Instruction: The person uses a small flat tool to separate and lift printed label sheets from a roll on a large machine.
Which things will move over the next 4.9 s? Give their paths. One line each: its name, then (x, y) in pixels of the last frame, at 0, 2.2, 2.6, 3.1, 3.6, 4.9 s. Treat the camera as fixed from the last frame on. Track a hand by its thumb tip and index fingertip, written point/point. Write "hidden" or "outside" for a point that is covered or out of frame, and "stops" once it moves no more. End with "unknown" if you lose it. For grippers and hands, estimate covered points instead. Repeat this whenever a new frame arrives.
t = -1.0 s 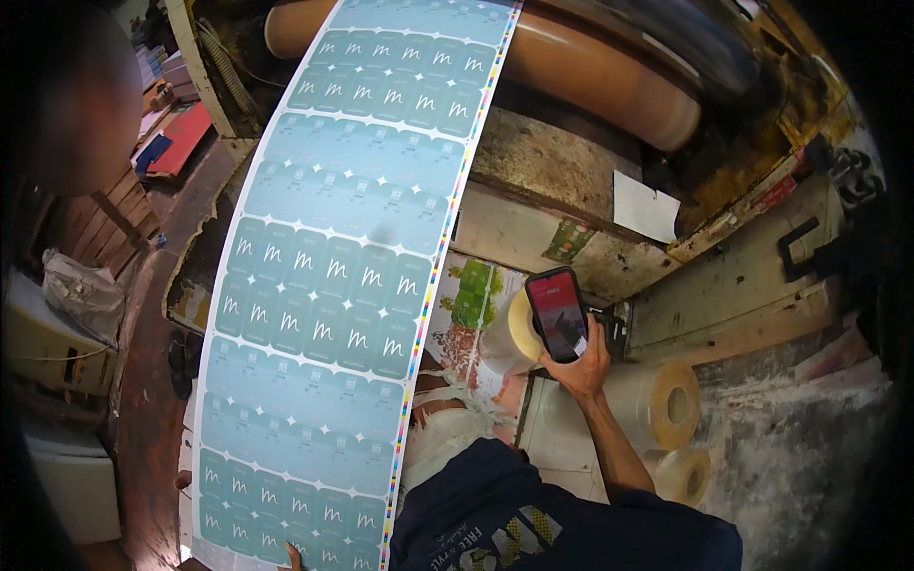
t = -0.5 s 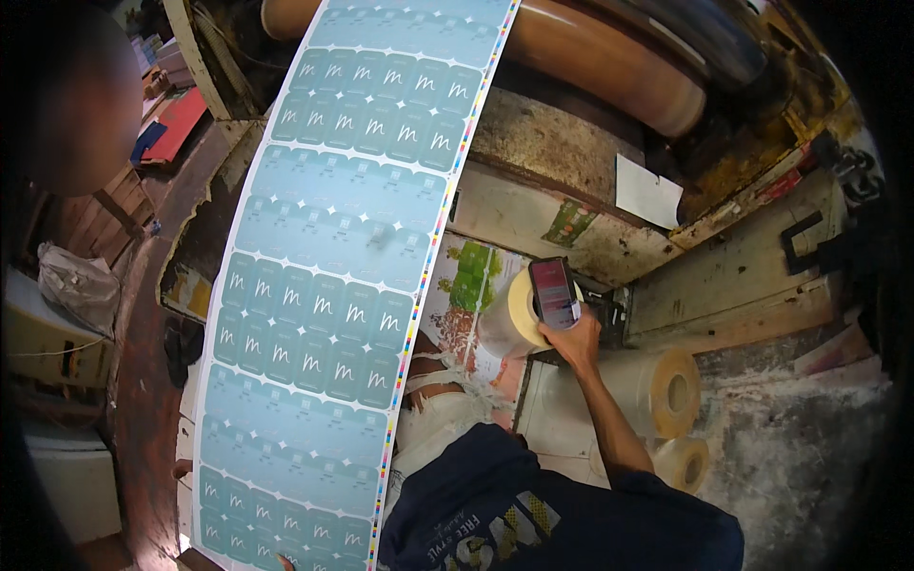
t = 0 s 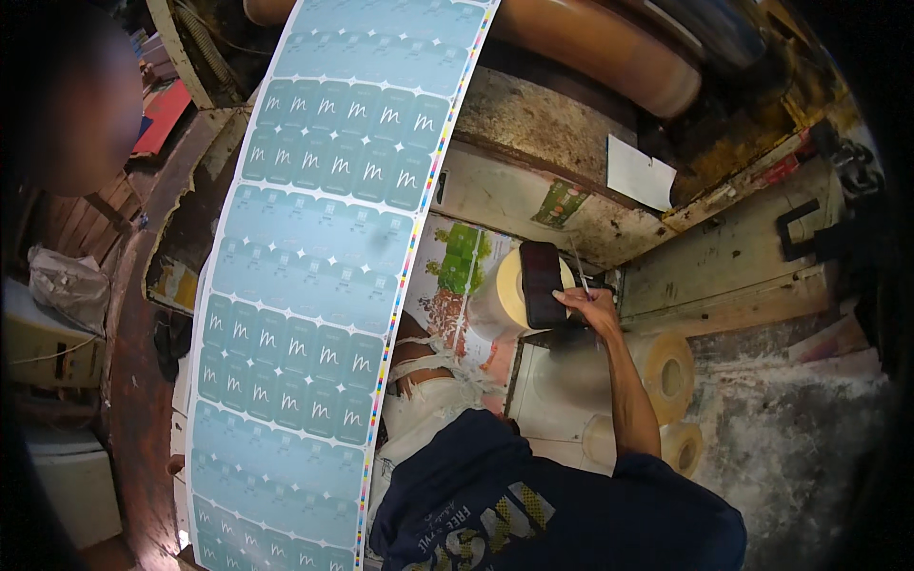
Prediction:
black smartphone: (541, 284) (609, 247) stops
purple-handled knife: (586, 290) (503, 358) (466, 333) (589, 43) (552, 11) (382, 393)
teal printed label sheet: (286, 425) (264, 368) (267, 234) (267, 234) (267, 234) hidden
teal printed label sheet: (357, 83) (447, 43) (432, 118) (402, 196) (376, 228) (268, 376)
teal printed label sheet: hidden hidden hidden hidden outside (333, 268)
left hand: (275, 557)/(269, 559) (201, 389)/(191, 396) (385, 387)/(355, 374) (367, 423)/(335, 437) (358, 451)/(326, 461) (313, 465)/(247, 468)
right hand: (562, 292)/(567, 298) (531, 329)/(483, 293) (500, 328)/(465, 316) (590, 35)/(581, 42) (569, 14)/outside (403, 400)/(378, 374)

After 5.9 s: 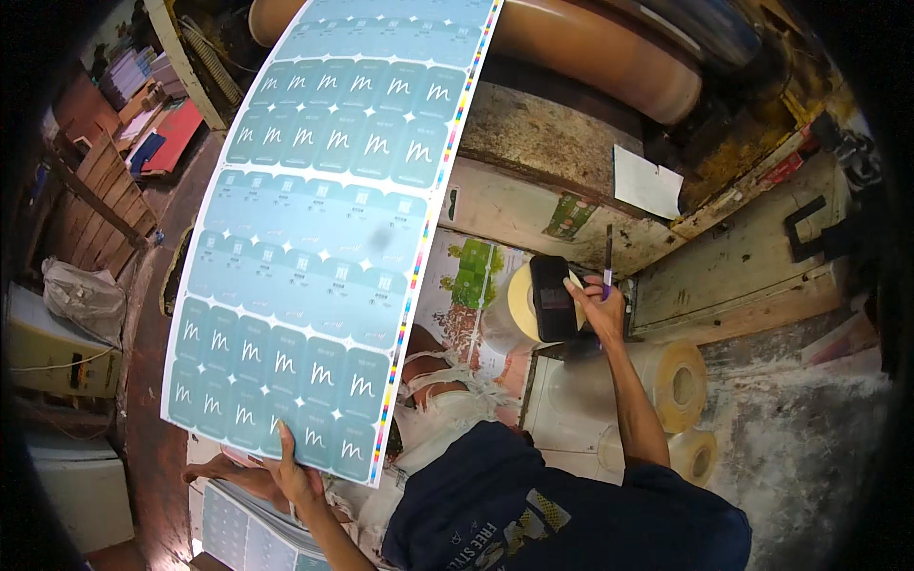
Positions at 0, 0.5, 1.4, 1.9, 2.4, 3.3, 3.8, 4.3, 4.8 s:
purple-handled knife: (607, 273) (607, 326) (482, 180) (468, 129) (530, 28) (383, 525) (379, 560) (573, 411) (583, 403)
teal printed label sheet: (291, 320) (298, 301) (304, 387) (297, 390) (285, 394) (253, 442) (198, 468) stops
teal printed label sheet: hidden (367, 20) (367, 20) (386, 2) outside (241, 489) (294, 414) (278, 350) (291, 387)
left hand: (285, 428)/(270, 416) (276, 523)/(270, 509) (297, 567)/(280, 558) outside (286, 563)/(276, 559) (312, 536)/(254, 538) (298, 518)/(300, 487) (273, 548)/(263, 532) (276, 570)/(265, 556)
right hand: (567, 285)/(581, 287) (564, 346)/(595, 334) (488, 156)/(479, 171) (479, 124)/(443, 101) (543, 38)/(524, 27) (411, 530)/(377, 519) (397, 555)/(371, 545) (546, 417)/(556, 411) (548, 417)/(558, 397)

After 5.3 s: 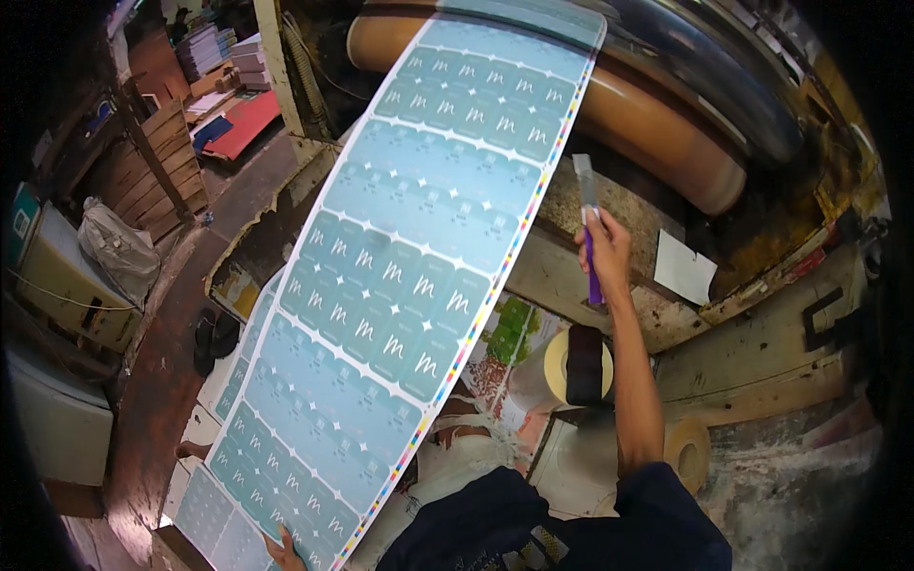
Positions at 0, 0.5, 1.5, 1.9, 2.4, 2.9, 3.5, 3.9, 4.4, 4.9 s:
purple-handled knife: (590, 226) (572, 217) (483, 322) (414, 399) (412, 450) (651, 370) (655, 293) (595, 140) (572, 147) (593, 107)
teal printed label sheet: (353, 357) (351, 392) (317, 339) (287, 383) (263, 291) stops
teal printed label sheet: (493, 79) (493, 79) (469, 160) (445, 178) (437, 177) (420, 212) (394, 263) (383, 291) (372, 330) (359, 363)
teal printed label sheet: hidden hidden hidden hidden hidden hidden (517, 33) (517, 33) (511, 44) (540, 36)
left hand: (280, 528)/(264, 514) (296, 551)/(275, 546) (260, 462)/(244, 457) (328, 478)/(267, 465) (333, 377)/(338, 357) (317, 432)/(302, 417) (310, 467)/(298, 452) (309, 481)/(292, 471) (316, 503)/(295, 500) (308, 520)/(290, 515)
right hand: (591, 214)/(580, 212) (563, 216)/(569, 190) (507, 331)/(482, 314) (453, 404)/(426, 378) (447, 446)/(426, 422) (622, 367)/(628, 369) (661, 277)/(650, 282) (595, 128)/(584, 135) (584, 152)/(576, 117) (578, 121)/(573, 118)

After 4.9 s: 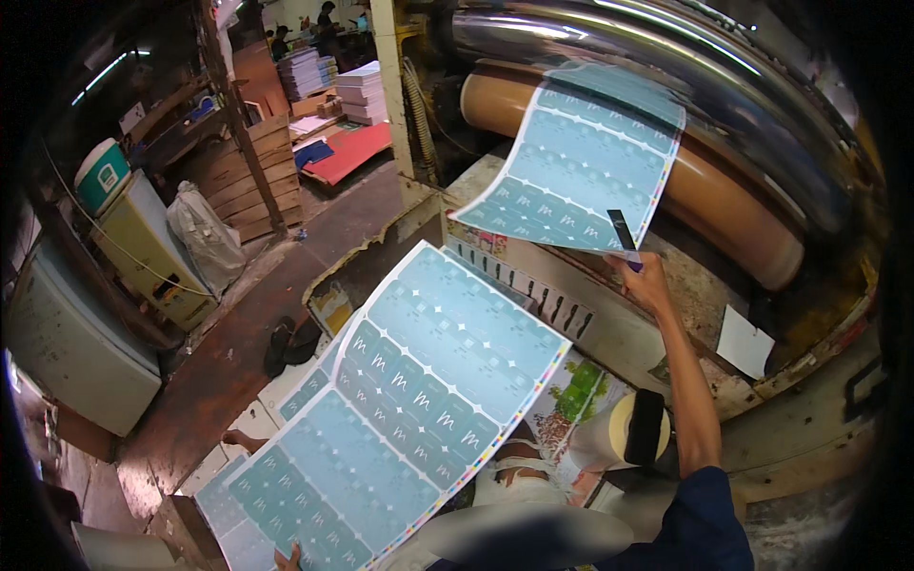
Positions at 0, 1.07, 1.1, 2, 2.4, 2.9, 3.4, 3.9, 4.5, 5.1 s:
purple-handled knife: (628, 247) (469, 441) (461, 444) (465, 473) (708, 169) (679, 174) (658, 152) (549, 347) (488, 462) (477, 484)
teal printed label sheet: (388, 435) (320, 398) (324, 407) (251, 371) (251, 371) (251, 371) (251, 371) hidden hidden hidden
teal printed label sheet: (588, 168) (425, 267) (424, 278) (482, 225) (479, 258) (482, 275) (462, 320) (341, 433) (333, 430) (325, 435)
teal printed label sheet: hidden hidden hidden hidden (610, 71) (610, 71) (614, 81) (508, 258) (455, 316) (463, 319)
left hand: (305, 543)/(290, 534) (329, 503)/(266, 478) (332, 504)/(269, 480) (397, 452)/(382, 435) (338, 486)/(321, 470) (324, 515)/(308, 498) (321, 525)/(294, 517) (278, 523)/(272, 513) (324, 508)/(279, 490) (338, 511)/(285, 496)
right hand: (612, 262)/(609, 257) (435, 446)/(438, 432) (434, 447)/(438, 434) (477, 496)/(471, 483) (710, 152)/(698, 157) (678, 155)/(671, 162) (675, 159)/(655, 140) (523, 356)/(522, 341) (469, 445)/(474, 457) (453, 475)/(456, 472)

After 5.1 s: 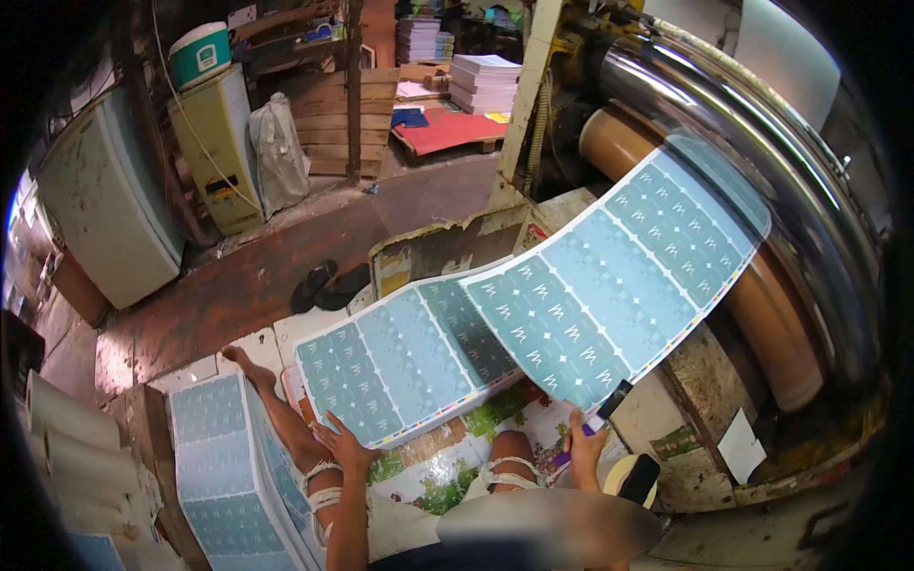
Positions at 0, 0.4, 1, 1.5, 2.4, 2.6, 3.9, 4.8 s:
purple-handled knife: (593, 424) (565, 438) (647, 366) (730, 272) (727, 258) (723, 237) (592, 433) (506, 474)
teal printed label sheet: (440, 340) (413, 335) (413, 335) (413, 335) (413, 335) (413, 335) hidden hidden
teal printed label sheet: (643, 250) (629, 268) (581, 285) (559, 304) (490, 347) (421, 356) (404, 358) (342, 376)
teal printed label sheet: hidden hidden hidden (696, 178) (708, 187) (692, 185) (594, 280) (565, 310)
left hand: (382, 448)/(328, 412) (508, 397)/(506, 387) (460, 412)/(450, 400) (411, 428)/(397, 407) (342, 478)/(324, 464) (288, 481)/(274, 464) (348, 464)/(291, 427) (464, 434)/(463, 426)
right hand: (574, 410)/(570, 412) (530, 441)/(531, 429) (649, 359)/(643, 351) (736, 260)/(729, 259) (741, 270)/(732, 245) (725, 248)/(720, 224) (574, 421)/(574, 434) (482, 490)/(482, 474)

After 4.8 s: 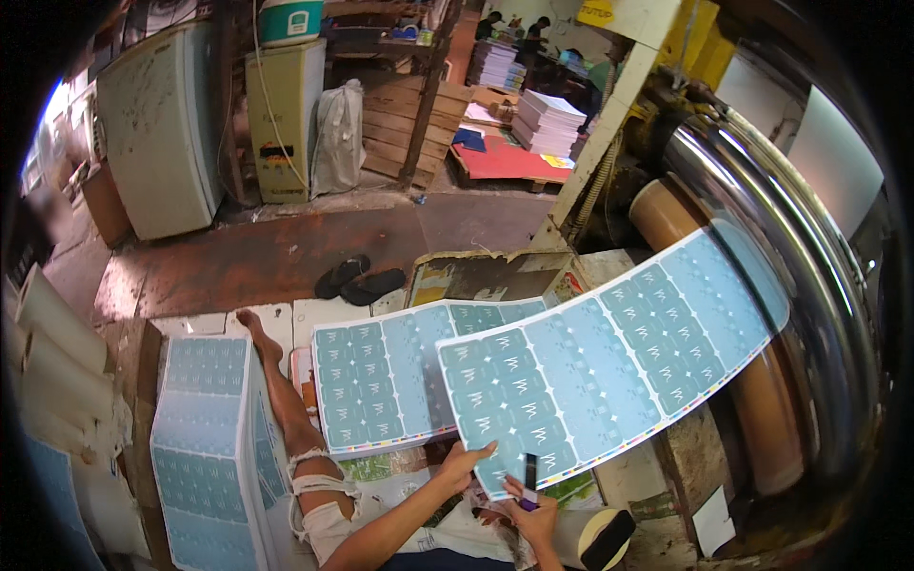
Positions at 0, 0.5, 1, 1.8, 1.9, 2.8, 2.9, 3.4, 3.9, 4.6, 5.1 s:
purple-handled knife: (530, 488) (676, 412) (729, 379) (713, 367) (720, 364) (640, 436) (641, 449) (626, 482) (602, 480) (594, 449) (754, 354)
teal printed label sheet: (628, 350) (607, 359) (589, 369) (518, 390) (490, 390) (469, 354) (484, 360) (505, 332) stops
teal printed label sheet: hidden (727, 282) (727, 282) (726, 286) (717, 289) (666, 310) (675, 324) (684, 316) (693, 319) (642, 329) (607, 355)
left hand: (498, 446)/(496, 438) (444, 448)/(439, 435) (401, 460)/(396, 444) (312, 477)/(303, 458) (291, 475)/(282, 458) (338, 403)/(333, 392) (353, 405)/(338, 385) (502, 412)/(489, 370) (504, 390)/(500, 366) (507, 410)/(492, 396) (449, 416)/(438, 400)
right hand: (505, 499)/(508, 484) (677, 411)/(671, 408) (736, 370)/(727, 371) (723, 380)/(719, 353) (720, 377)/(716, 356) (630, 419)/(624, 414) (633, 431)/(620, 433) (616, 466)/(605, 469) (586, 468)/(573, 463) (601, 462)/(587, 447) (760, 346)/(753, 347)

